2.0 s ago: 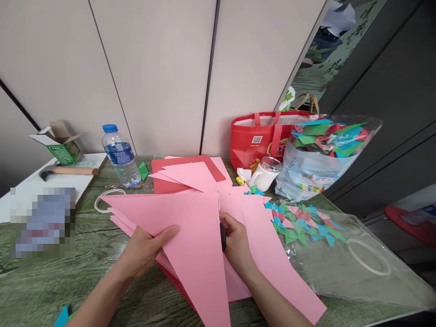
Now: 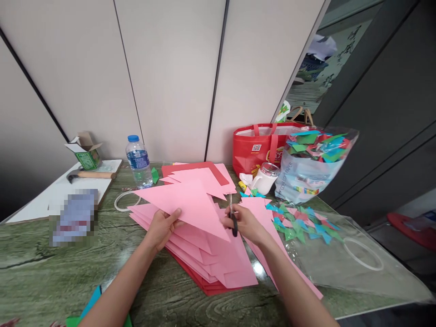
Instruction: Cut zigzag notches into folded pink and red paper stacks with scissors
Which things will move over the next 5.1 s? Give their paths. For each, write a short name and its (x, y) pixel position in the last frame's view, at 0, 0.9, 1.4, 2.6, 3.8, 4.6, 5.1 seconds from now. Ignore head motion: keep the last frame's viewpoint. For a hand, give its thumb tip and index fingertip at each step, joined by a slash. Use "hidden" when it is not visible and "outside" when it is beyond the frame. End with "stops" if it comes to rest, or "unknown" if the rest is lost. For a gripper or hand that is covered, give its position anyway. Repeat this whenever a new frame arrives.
black-handled scissors: (233, 218) (216, 204) (199, 219) (204, 220) (240, 206) (246, 203) (210, 233)
folded pink paper triangle: (193, 206) (213, 178) (223, 176) stops
folded pink paper sheet: (204, 236) (204, 236) (189, 222) (184, 217) (193, 201) (192, 197) (181, 192)
right hand: (223, 218)/(228, 214) (214, 203)/(214, 198) (196, 227)/(196, 219) (196, 220)/(199, 215) (228, 206)/(235, 201) (235, 201)/(240, 200) (199, 234)/(205, 222)

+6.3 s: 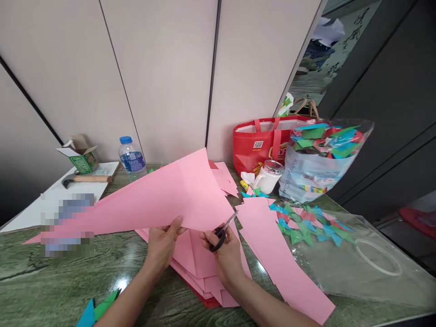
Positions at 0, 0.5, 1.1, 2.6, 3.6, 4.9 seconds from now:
black-handled scissors: (222, 233) (208, 245) stops
folded pink paper sheet: (170, 196) (135, 184) (154, 187) (153, 187) (153, 187) (161, 189)
left hand: (184, 217)/(183, 212) (161, 205)/(153, 202) (171, 208)/(169, 206) (172, 209)/(169, 208) (170, 209)/(169, 206) (175, 212)/(175, 209)
right hand: (208, 229)/(216, 228) (195, 259)/(194, 239) (199, 251)/(196, 242) (197, 252)/(197, 245) stops

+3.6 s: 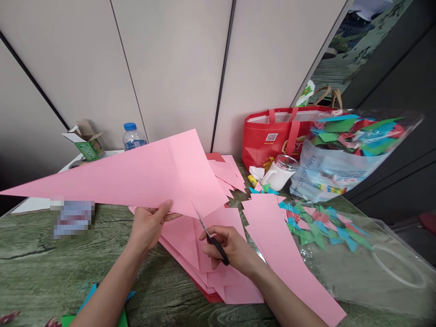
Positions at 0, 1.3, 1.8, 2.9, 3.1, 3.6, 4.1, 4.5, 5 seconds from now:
black-handled scissors: (211, 238) (212, 239) (211, 240) (212, 239) (212, 238) (212, 237) (212, 237) (212, 237) (221, 235)
folded pink paper sheet: (157, 177) (165, 179) (170, 181) (177, 183) (176, 183) (177, 183) (177, 182) (178, 184) (169, 178)
left hand: (174, 201)/(173, 198) (179, 204)/(179, 201) (181, 205)/(181, 201) (186, 208)/(186, 201) (186, 208)/(186, 200) (186, 208)/(187, 201) (186, 208)/(187, 202) (186, 208)/(188, 204) (179, 205)/(180, 201)
right hand: (202, 247)/(201, 242) (200, 245)/(201, 240) (198, 254)/(199, 235) (199, 252)/(204, 242) (199, 248)/(204, 240) (200, 247)/(203, 238) (200, 246)/(203, 238) (201, 242)/(207, 241) (217, 247)/(206, 222)

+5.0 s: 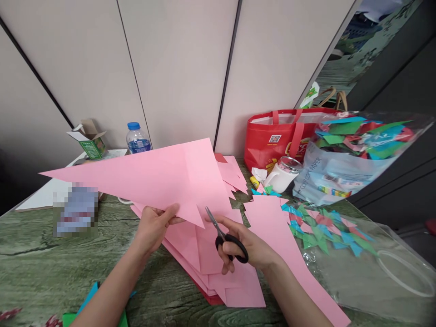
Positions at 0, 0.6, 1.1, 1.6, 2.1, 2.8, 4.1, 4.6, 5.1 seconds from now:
folded pink paper sheet: (172, 178) (180, 180) (186, 186) (186, 187) (187, 187) (191, 190) stops
left hand: (181, 205)/(182, 201) (185, 208)/(189, 202) (193, 214)/(196, 205) (194, 214)/(197, 208) (195, 214)/(197, 209) (196, 216)/(201, 211) (180, 202)/(182, 194) (187, 209)/(185, 198) (188, 209)/(185, 200)
right hand: (219, 248)/(208, 222) (208, 253)/(202, 217) (204, 249)/(201, 233) (202, 247)/(203, 238) (202, 248)/(203, 239) (201, 251)/(204, 237) (202, 247)/(206, 240) (206, 247)/(203, 230) (205, 245)/(203, 231)

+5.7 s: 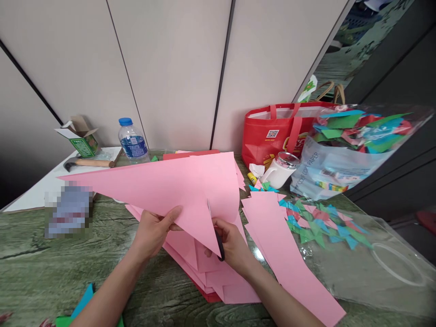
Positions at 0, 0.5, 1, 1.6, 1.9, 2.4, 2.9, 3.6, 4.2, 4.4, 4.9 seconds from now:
black-handled scissors: (217, 236) (217, 236) (219, 230) (219, 230) (218, 229) (219, 231) (223, 231) (222, 230) (223, 231) (224, 231) (224, 225)
folded pink paper sheet: (187, 189) (187, 189) (191, 196) (191, 196) (191, 196) (191, 196) (197, 201) (197, 202) (198, 203) (198, 204) (195, 208)
left hand: (183, 208)/(181, 198) (183, 209)/(180, 200) (188, 212)/(188, 204) (188, 211)/(188, 204) (188, 212)/(188, 203) (188, 212)/(187, 200) (193, 217)/(194, 210) (193, 217)/(194, 210) (189, 221)/(186, 204) (175, 203)/(180, 201) (183, 209)/(180, 196)
right hand: (204, 243)/(201, 232) (205, 244)/(200, 232) (201, 240)/(203, 224) (202, 240)/(202, 225) (203, 240)/(202, 225) (207, 240)/(203, 226) (210, 235)/(208, 222) (210, 235)/(207, 224) (206, 234)/(205, 223) (207, 234)/(206, 223) (206, 235)/(205, 218)

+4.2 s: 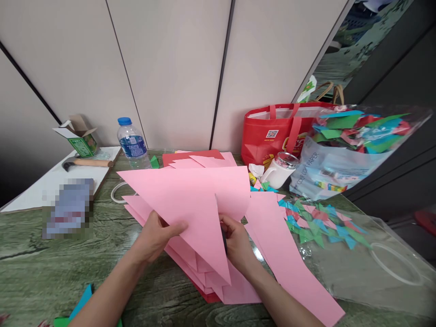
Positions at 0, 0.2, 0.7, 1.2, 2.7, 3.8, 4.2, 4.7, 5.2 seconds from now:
black-handled scissors: (223, 232) (224, 231) (223, 225) (225, 223) (229, 221) (229, 232) (228, 223) stops
folded pink paper sheet: (198, 203) (198, 204) (194, 208) (197, 210) (202, 217) (202, 213) (200, 220) (204, 223) (205, 224)
left hand: (188, 221)/(185, 204) (174, 203)/(179, 201) (182, 209)/(179, 197) (185, 211)/(181, 204) (188, 216)/(186, 206) (182, 211)/(183, 196) (182, 209)/(182, 198) (187, 212)/(186, 197) (187, 212)/(186, 208)
right hand: (206, 234)/(205, 223) (206, 235)/(205, 224) (205, 235)/(204, 219) (209, 232)/(210, 218) (215, 231)/(216, 215) (218, 230)/(216, 222) (214, 231)/(213, 216) (215, 227)/(217, 216) (218, 228)/(216, 215)

